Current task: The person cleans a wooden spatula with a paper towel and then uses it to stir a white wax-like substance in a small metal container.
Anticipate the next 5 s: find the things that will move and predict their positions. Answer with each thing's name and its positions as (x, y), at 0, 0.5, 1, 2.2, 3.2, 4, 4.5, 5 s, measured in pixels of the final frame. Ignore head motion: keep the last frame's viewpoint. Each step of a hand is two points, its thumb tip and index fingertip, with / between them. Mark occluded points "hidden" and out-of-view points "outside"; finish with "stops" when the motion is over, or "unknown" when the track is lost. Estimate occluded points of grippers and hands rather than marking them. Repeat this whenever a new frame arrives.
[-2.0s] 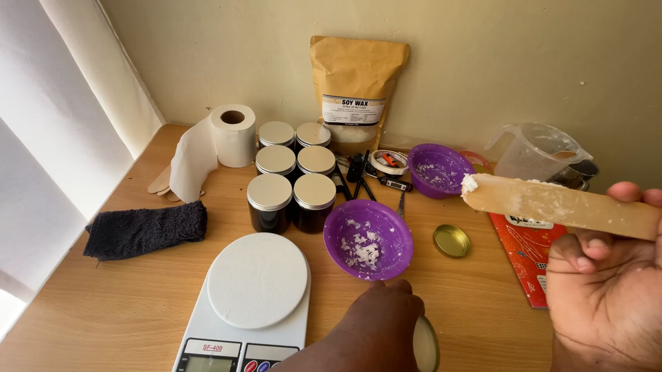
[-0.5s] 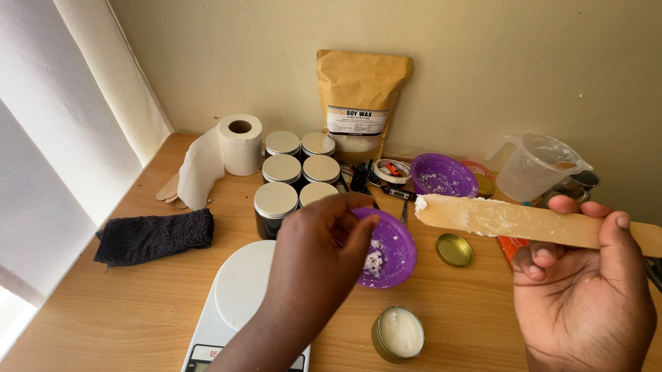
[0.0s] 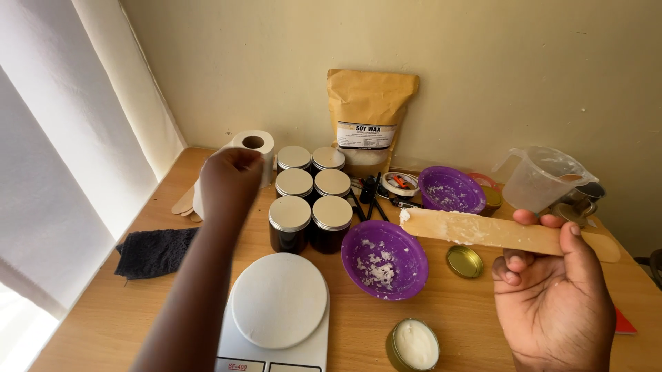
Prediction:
wooden spatula: (509, 235) (467, 222) (404, 194) (448, 208) (460, 209) (479, 212) (467, 216) (461, 219)
piece of white tissue paper: (199, 200) (199, 200) (217, 196) (223, 200) (217, 199) (231, 198) (244, 202) (243, 206)
left hand: (254, 164)/(263, 162) (221, 161)/(227, 157) (236, 164)/(234, 165) (227, 188)/(225, 189) (214, 166)/(212, 180) (221, 177)/(204, 183) (234, 183)/(230, 186) (230, 172)/(219, 186)
right hand: (569, 225)/(551, 224) (519, 208)/(504, 209) (448, 181)/(438, 181) (490, 199)/(479, 199) (505, 200)/(496, 200) (530, 203)/(521, 203) (516, 205)/(506, 206) (508, 207)/(498, 208)

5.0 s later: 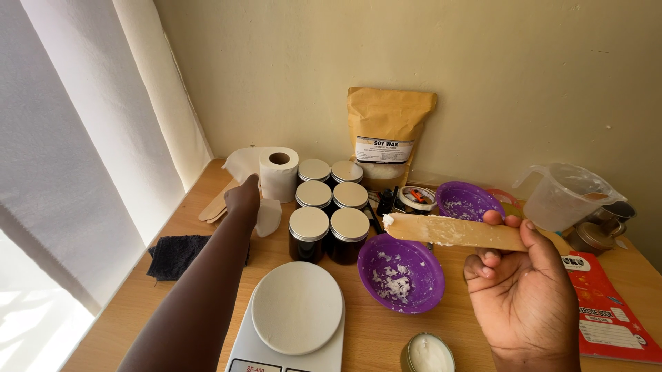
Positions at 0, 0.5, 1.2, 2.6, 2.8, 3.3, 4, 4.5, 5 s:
wooden spatula: (476, 235) (501, 228) (508, 229) (547, 271) (548, 278) (551, 296) (551, 299) (543, 239) (531, 217)
piece of white tissue paper: (266, 215) (269, 207) (397, 238) (415, 235) (406, 236) (404, 237) (393, 233) (362, 213) (395, 238)
left hand: (254, 183)/(242, 196) (252, 197)/(232, 197) (377, 229)/(389, 215) (418, 246)/(419, 236) (412, 244)/(417, 232) (412, 243)/(407, 239) (394, 233)/(395, 233) (358, 211)/(365, 206) (388, 237)/(394, 228)
right hand: (524, 224)/(513, 225) (554, 224)/(545, 224) (578, 228)/(548, 228) (619, 296)/(606, 280) (610, 304)/(602, 290) (596, 328)/(595, 314) (590, 334)/(592, 318) (640, 262)/(623, 251) (606, 221)/(571, 217)

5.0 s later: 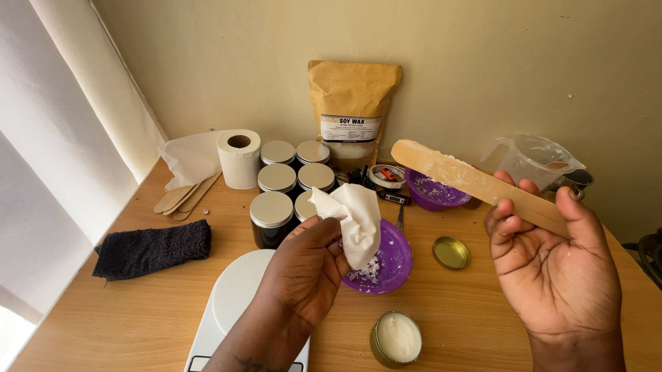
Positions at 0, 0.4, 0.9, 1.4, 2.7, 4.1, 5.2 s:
wooden spatula: (490, 190) (469, 203) (424, 222) (416, 230) (466, 203) (436, 227) (464, 225)
piece of white tissue paper: (354, 220) (382, 234) (395, 243) (380, 255) (354, 211) (371, 229) (334, 203)
left hand: (347, 220)/(353, 210) (372, 233)/(378, 223) (383, 232)/(391, 221) (368, 238)/(351, 261) (350, 207)/(360, 214) (346, 249)/(378, 222) (309, 219)/(333, 199)
right hand: (563, 190)/(529, 188) (537, 201)/(503, 198) (488, 223)/(463, 221) (486, 230)/(461, 229) (532, 201)/(508, 204) (490, 213)/(456, 215) (530, 209)/(491, 211)

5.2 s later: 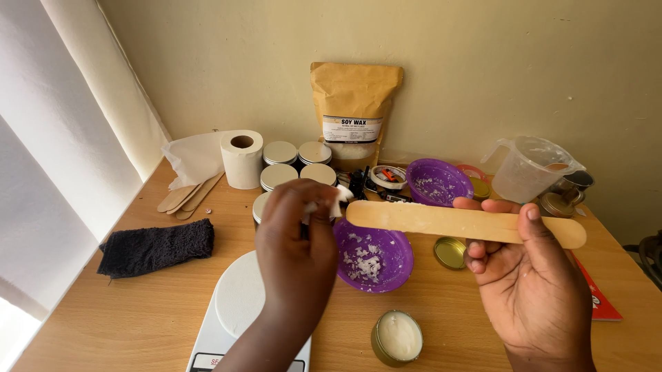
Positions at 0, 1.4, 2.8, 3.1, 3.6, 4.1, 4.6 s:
wooden spatula: (465, 223) (464, 229) (546, 214) (548, 213) (537, 214) stops
piece of white tissue paper: (337, 200) (361, 220) (345, 256) hidden hidden hidden hidden
left hand: (313, 217)/(336, 197) (373, 225)/(364, 214) (343, 251)/(350, 255) (349, 239)/(339, 246) (320, 216)/(319, 204) (285, 229)/(298, 223) (299, 238)/(297, 243)
right hand: (531, 208)/(491, 209) (514, 217)/(471, 214) (622, 196)/(598, 202) (626, 197)/(602, 203) (612, 194)/(588, 201) stops

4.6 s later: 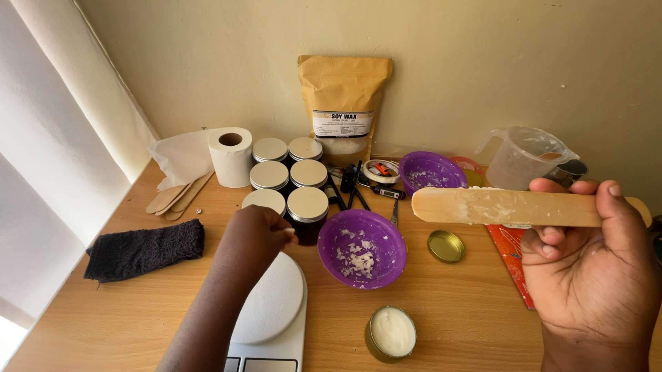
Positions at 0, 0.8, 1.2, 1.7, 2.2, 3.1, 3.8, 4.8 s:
wooden spatula: (532, 209) (539, 232) (461, 248) (456, 253) (440, 261) (439, 260) (433, 261) (428, 264)
left hand: (289, 237)/(288, 241) (295, 249)/(296, 257) (387, 371)/(378, 321) (400, 370)/(381, 299) (400, 362)/(382, 306) (396, 358)/(378, 299) stops
right hand: (607, 186)/(583, 194) (632, 196)/(576, 203) (497, 206)/(462, 212) (484, 205)/(481, 192) (475, 208)/(455, 216) (474, 204)/(457, 217) (469, 204)/(452, 217) (461, 206)/(446, 219)

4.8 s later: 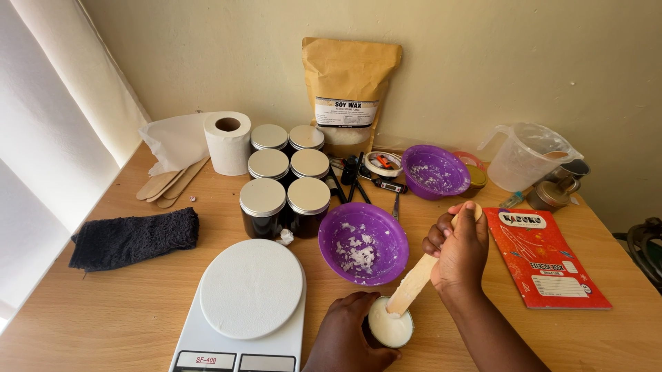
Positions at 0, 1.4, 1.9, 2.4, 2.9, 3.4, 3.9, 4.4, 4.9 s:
wooden spatula: (433, 260) (422, 270) (453, 257) (444, 260) (434, 262) (410, 276) (440, 263) (448, 263) (436, 265)
small metal tin of white wax: (389, 323) (390, 324) (388, 322) (389, 323) (390, 325) (395, 342) (393, 334) (389, 327) (389, 327)
left hand: (399, 357)/(381, 295) (390, 356)/(386, 294) (392, 355)/(384, 298) (393, 359)/(389, 299) (392, 363)/(393, 302) outside/(394, 324) (395, 370)/(384, 309) (389, 355)/(380, 306) (388, 362)/(387, 305)
right hand: (470, 203)/(454, 215) (451, 207)/(440, 220) (494, 205)/(474, 217) (492, 207)/(472, 220) (477, 208)/(460, 218) (442, 213)/(430, 226) (478, 204)/(461, 217) (490, 208)/(471, 220) (481, 210)/(464, 220)

